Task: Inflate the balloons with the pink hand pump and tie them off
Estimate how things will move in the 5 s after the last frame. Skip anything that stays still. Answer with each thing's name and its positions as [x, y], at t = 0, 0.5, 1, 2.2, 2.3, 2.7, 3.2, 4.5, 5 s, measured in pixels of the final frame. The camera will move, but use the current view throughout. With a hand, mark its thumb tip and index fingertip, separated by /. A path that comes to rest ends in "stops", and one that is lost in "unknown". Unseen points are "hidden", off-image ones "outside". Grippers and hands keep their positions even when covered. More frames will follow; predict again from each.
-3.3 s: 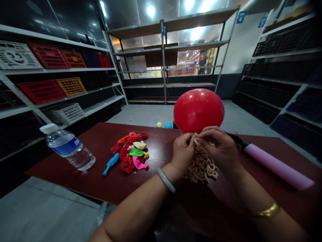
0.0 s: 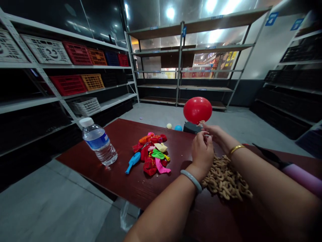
red printed balloon: [197, 110] [184, 123] hidden hidden hidden hidden hidden hidden hidden
red balloon: hidden [164, 139] hidden [197, 135] [193, 136] [179, 132] [179, 132] [180, 131] [181, 130]
pink hand pump: [299, 176] [299, 176] [299, 176] [307, 178] [300, 166] [238, 154] [239, 157] stops

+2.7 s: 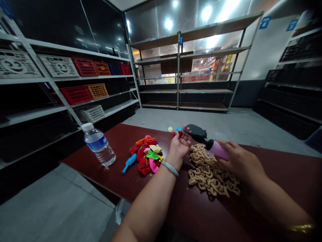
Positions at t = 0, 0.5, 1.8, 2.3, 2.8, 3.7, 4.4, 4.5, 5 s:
left hand: [178, 131]/[182, 129] [181, 130]/[188, 130] [188, 130]/[191, 130] [186, 130]/[189, 130] [191, 131]/[192, 131] [199, 134]/[200, 135] [193, 130]/[195, 134] [192, 131]/[193, 131] [188, 128]/[194, 133]
right hand: [218, 154]/[216, 140] [221, 159]/[218, 145] [221, 159]/[218, 146] [222, 159]/[218, 146] [222, 160]/[218, 146] [224, 158]/[222, 142] [220, 160]/[216, 144] stops

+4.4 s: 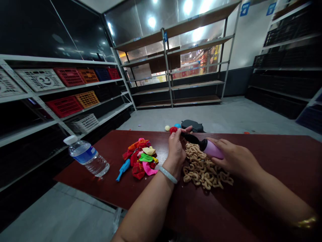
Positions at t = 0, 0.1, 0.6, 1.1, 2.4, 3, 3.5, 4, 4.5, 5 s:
red balloon: [173, 130] [173, 130] [173, 130] [173, 129] [171, 135] [139, 132] [157, 135] [150, 134] [153, 135] [155, 132]
pink hand pump: [215, 150] [215, 150] [216, 150] [218, 149] [214, 155] [212, 156] [213, 156] [215, 155] [219, 156] [212, 155]
left hand: [181, 128]/[184, 131] [181, 129]/[182, 128] [175, 127]/[182, 131] [180, 127]/[183, 125] [176, 126]/[181, 141] [152, 123]/[156, 134] [171, 128]/[177, 142] [159, 125]/[169, 138] [168, 127]/[175, 139] [170, 125]/[176, 139]
right hand: [212, 154]/[207, 138] [211, 154]/[207, 138] [210, 154]/[207, 139] [210, 154]/[208, 140] [208, 160]/[202, 144] [211, 160]/[202, 144] unknown

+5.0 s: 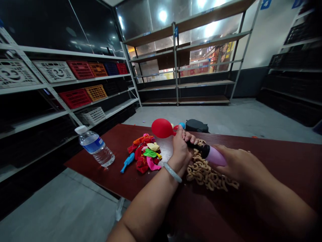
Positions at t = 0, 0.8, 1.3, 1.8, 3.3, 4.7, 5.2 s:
red balloon: [162, 128] [161, 134] [141, 128] [164, 135] [146, 125] [157, 131] [147, 123]
pink hand pump: [218, 157] [222, 161] [230, 156] [220, 162] [235, 158] [228, 162] [230, 162]
left hand: [177, 122]/[182, 137] [184, 127]/[189, 142] [158, 118]/[165, 132] [187, 129]/[191, 145] [170, 119]/[172, 132] [184, 127]/[191, 143] [173, 120]/[178, 135]
right hand: [214, 162]/[211, 148] [217, 168]/[213, 158] [216, 160]/[222, 151] [210, 164]/[216, 156] [222, 163]/[223, 151] [212, 166]/[216, 157] unknown

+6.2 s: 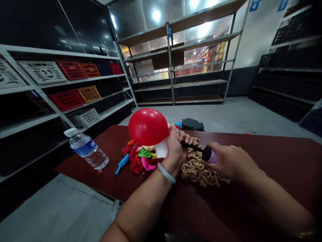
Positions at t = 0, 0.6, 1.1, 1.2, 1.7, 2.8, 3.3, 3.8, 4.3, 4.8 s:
red balloon: [148, 127] [145, 129] [142, 125] [136, 123] [152, 129] [152, 126] [141, 121] [137, 127] [142, 138] [120, 131]
pink hand pump: [215, 157] [223, 157] [222, 155] [224, 152] [222, 157] [219, 157] [218, 155] [217, 157] [215, 159] [226, 154]
left hand: [172, 123]/[177, 137] [170, 124]/[177, 138] [168, 122]/[175, 136] [161, 119]/[167, 133] [175, 126]/[183, 141] [173, 125]/[181, 140] [167, 121]/[174, 136] [167, 123]/[172, 137] [179, 126]/[186, 143] [156, 118]/[161, 131]
right hand: [204, 160]/[209, 151] [207, 157]/[214, 150] [207, 157]/[211, 148] [211, 155]/[215, 146] [208, 157]/[213, 148] stops

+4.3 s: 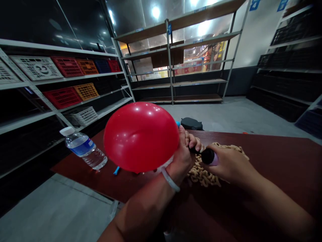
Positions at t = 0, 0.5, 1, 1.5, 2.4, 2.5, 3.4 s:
red balloon: [141, 137] [118, 130] [152, 124] [129, 117] [142, 138] [136, 123] [152, 127]
pink hand pump: [215, 159] [226, 154] [216, 158] [222, 153] [216, 157] [218, 156] [221, 157]
left hand: [179, 125]/[187, 143] [156, 117]/[161, 131] [185, 128]/[191, 145] [156, 115]/[162, 130] [180, 125]/[187, 140] [173, 122]/[180, 137] [177, 127]/[184, 141]
right hand: [203, 161]/[207, 155] [212, 158]/[214, 148] [204, 160]/[209, 153] [209, 157]/[213, 149] [204, 160]/[208, 154] [206, 160]/[209, 152] [208, 160]/[213, 150]

